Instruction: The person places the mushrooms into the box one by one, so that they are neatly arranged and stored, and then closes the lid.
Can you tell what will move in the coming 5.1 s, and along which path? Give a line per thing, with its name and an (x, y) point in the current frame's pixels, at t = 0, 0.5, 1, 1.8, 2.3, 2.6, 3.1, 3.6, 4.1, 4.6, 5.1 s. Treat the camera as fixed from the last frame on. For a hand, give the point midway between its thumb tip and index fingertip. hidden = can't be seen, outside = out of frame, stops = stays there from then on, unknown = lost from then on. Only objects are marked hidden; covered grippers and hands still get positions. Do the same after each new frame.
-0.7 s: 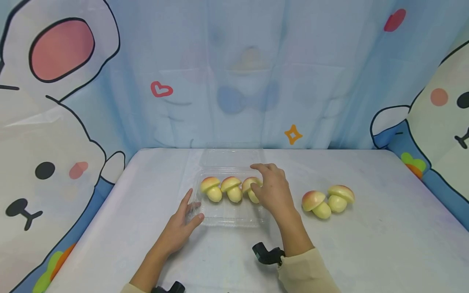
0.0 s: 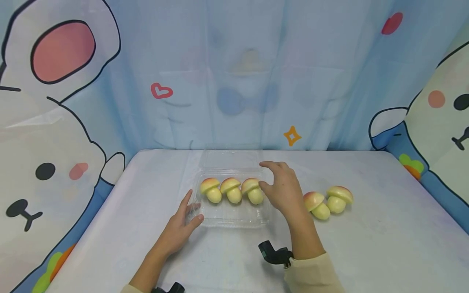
yellow toy mushroom with reddish cap: (317, 205) (317, 205) (317, 205) (317, 205) (308, 203) (306, 202) (302, 199) (301, 197) (300, 192) (298, 189) (298, 186)
right hand: (274, 172) (283, 171) (291, 176) (307, 186) (317, 192) (313, 194) (310, 192) (310, 189) (309, 184) (308, 181) (307, 178)

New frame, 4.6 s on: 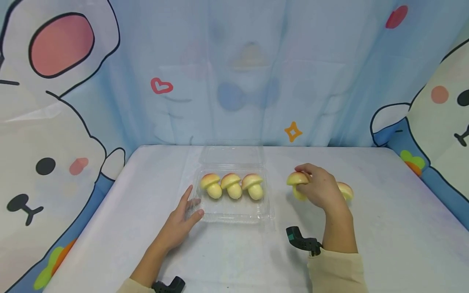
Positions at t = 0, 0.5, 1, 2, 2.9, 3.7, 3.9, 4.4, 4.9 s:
yellow toy mushroom with reddish cap: (299, 185) (299, 182) (295, 180) (275, 179) (259, 182) (242, 186) (239, 187) (230, 192) (223, 198)
right hand: (308, 177) (307, 174) (303, 172) (284, 172) (272, 175) (253, 180) (250, 182) (242, 188) (235, 194)

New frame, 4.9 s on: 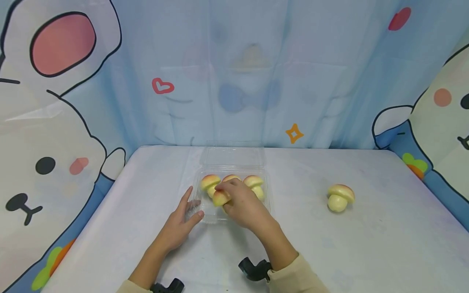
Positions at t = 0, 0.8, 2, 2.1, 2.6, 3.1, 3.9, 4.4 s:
right hand: (235, 195) (232, 199) (232, 200) (232, 200) (233, 198) (232, 195) (243, 185) (249, 181)

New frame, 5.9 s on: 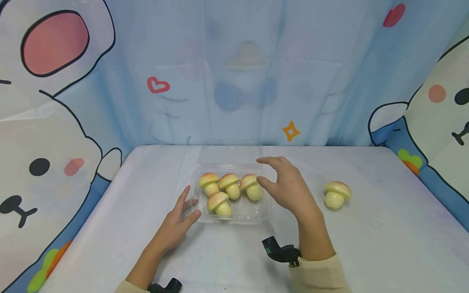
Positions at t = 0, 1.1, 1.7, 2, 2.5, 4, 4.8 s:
yellow toy mushroom with reddish cap: (336, 195) (336, 195) (336, 195) (336, 195) (336, 195) (327, 193) (328, 189)
right hand: (271, 169) (292, 164) (309, 166) (316, 165) (331, 168) (340, 183) (340, 180)

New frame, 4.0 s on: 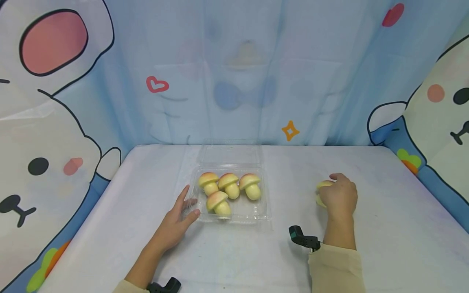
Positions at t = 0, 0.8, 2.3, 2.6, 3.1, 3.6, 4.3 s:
yellow toy mushroom with reddish cap: (326, 193) (326, 188) (324, 175) (318, 172) (309, 170) (303, 169) (294, 169)
right hand: (339, 183) (339, 180) (336, 166) (330, 163) (321, 161) (314, 160) (305, 161)

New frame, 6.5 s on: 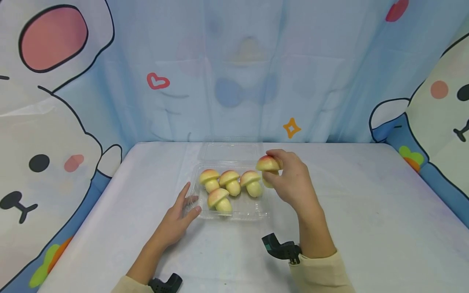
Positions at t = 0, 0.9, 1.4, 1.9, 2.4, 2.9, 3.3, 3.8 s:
yellow toy mushroom with reddish cap: (270, 169) (255, 175) (252, 178) (250, 181) (246, 186) (245, 193) stops
right hand: (279, 162) (266, 169) (262, 171) (260, 174) (256, 181) (254, 187) stops

